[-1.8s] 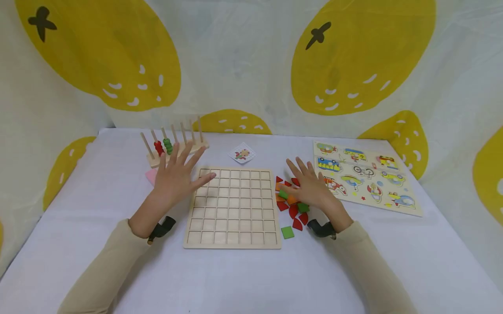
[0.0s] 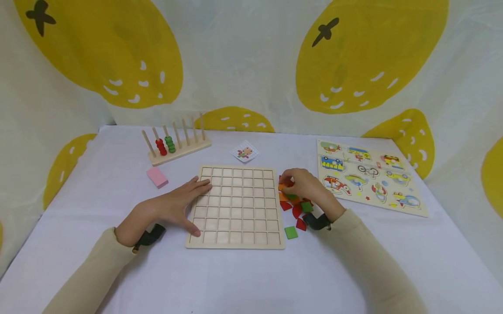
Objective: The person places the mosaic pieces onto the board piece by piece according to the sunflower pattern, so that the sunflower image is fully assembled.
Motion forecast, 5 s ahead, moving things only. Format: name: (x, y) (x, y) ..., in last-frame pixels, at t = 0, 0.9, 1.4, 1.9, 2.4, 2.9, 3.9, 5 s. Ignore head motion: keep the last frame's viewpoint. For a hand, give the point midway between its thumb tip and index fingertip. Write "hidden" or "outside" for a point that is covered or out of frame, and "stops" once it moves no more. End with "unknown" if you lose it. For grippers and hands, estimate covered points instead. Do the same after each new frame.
orange square tile: (282, 188) (284, 182) (268, 182) (247, 184) (239, 185) stops
right hand: (286, 189) (286, 183) (270, 182) (250, 187) (243, 187) (243, 184) (260, 181) (285, 181)

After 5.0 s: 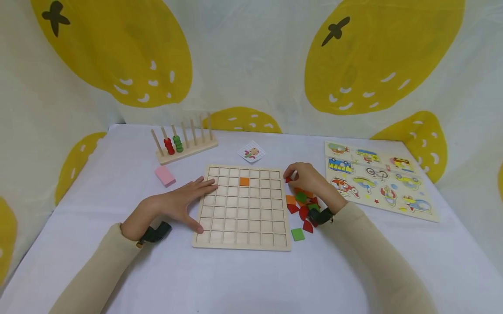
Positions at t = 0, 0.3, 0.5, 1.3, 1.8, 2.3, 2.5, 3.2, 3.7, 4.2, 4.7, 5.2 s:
red triangle tile: (288, 180) (288, 179) (287, 179) (270, 180) (254, 182) stops
red triangle tile: (298, 184) (298, 184) (298, 184) (298, 184) (298, 184) (298, 184) (298, 184) (298, 184) (298, 184) (295, 183) (290, 181) (286, 175)
right hand: (291, 182) (293, 183) (293, 183) (274, 183) (259, 186) (259, 185) (257, 186) (278, 179) (297, 183) (296, 184) (294, 185) (289, 180)

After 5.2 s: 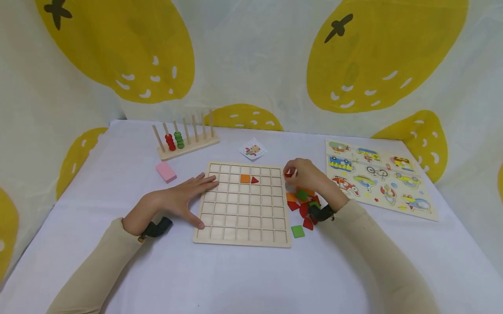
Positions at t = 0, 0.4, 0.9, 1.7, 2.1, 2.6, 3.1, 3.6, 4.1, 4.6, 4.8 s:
red triangle tile: (288, 173) (276, 175) (256, 175) (236, 177) stops
right hand: (290, 178) (278, 178) (259, 178) (240, 179) (240, 180) (241, 179) (256, 179) (279, 182) (300, 187) stops

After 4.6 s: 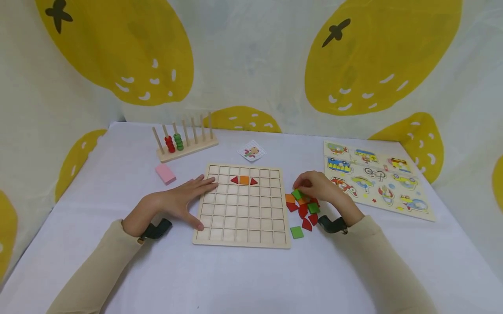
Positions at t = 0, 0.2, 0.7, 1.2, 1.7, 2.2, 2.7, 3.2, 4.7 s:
orange round tile: hidden hidden (298, 189) (296, 187) (294, 186) (288, 183) (263, 189) (248, 190) (243, 190)
right hand: (302, 190) (299, 189) (301, 190) (298, 188) (297, 188) (289, 184) (264, 190) (250, 194) (263, 188)

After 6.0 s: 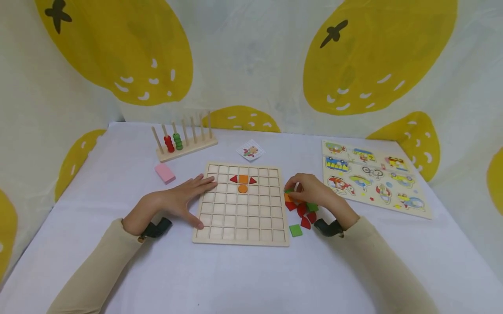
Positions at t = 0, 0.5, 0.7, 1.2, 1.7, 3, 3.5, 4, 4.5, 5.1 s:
orange square tile: (288, 198) (289, 198) (288, 198) (292, 206) (291, 204) (263, 196) (256, 191) (254, 190) stops
right hand: (292, 194) (293, 199) (293, 197) (295, 206) (295, 206) (264, 199) (262, 192) (258, 191) (262, 190) (289, 188)

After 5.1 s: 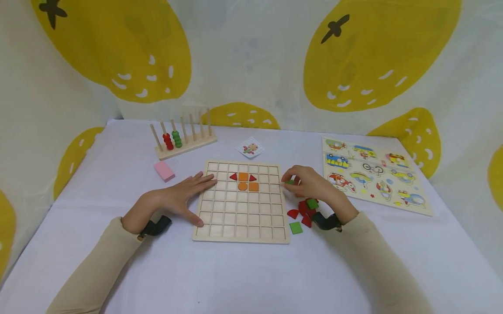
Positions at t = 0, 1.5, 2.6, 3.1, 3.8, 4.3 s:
orange square tile: hidden (293, 184) (242, 186) (232, 189) stops
right hand: (289, 186) (296, 186) (244, 187) (235, 190) (237, 187) (242, 188)

